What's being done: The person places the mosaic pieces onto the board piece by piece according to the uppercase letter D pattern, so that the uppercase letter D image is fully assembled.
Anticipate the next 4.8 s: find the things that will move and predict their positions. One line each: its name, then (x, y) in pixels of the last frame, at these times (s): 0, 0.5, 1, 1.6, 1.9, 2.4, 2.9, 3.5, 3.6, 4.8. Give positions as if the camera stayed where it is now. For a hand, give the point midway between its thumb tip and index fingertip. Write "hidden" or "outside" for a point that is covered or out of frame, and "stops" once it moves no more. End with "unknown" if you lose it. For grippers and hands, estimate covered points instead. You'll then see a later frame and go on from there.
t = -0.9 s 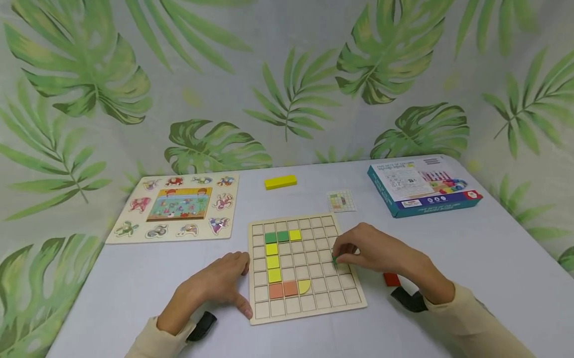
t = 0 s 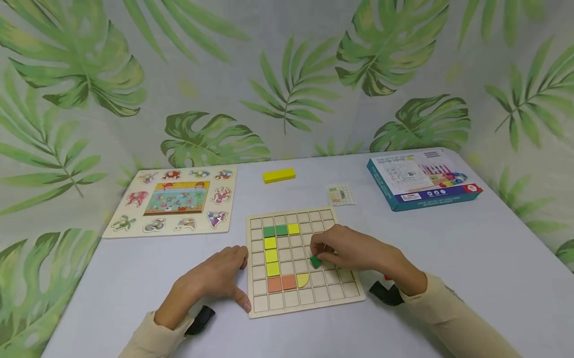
right hand: (319, 258) (319, 262) (318, 265) (318, 269) (321, 272) (320, 272) (321, 264) (347, 254) (350, 254) (387, 270)

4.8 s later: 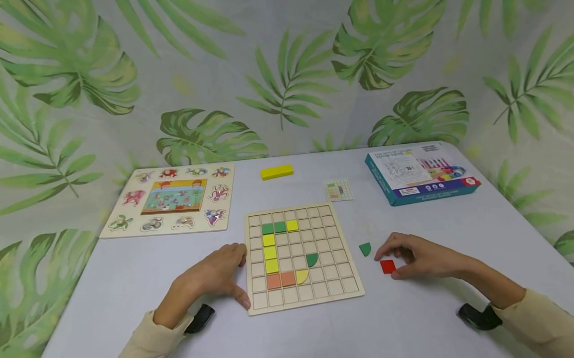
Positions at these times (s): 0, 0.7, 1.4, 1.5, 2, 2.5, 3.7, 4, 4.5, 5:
red square mosaic piece: (387, 266) (380, 250) (328, 246) (324, 246) (312, 247) stops
right hand: (386, 265) (378, 252) (330, 248) (326, 248) (314, 250) (312, 251) (353, 250) (364, 249) (360, 242) (358, 235)

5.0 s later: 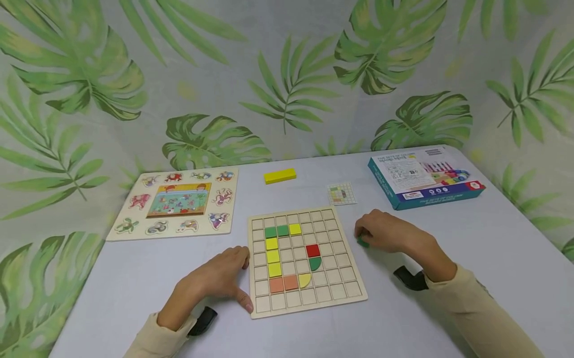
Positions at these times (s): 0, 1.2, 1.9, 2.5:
green quarter-circle mosaic piece: (362, 242) (310, 239) stops
right hand: (361, 239) (310, 234) (310, 238) (311, 239)

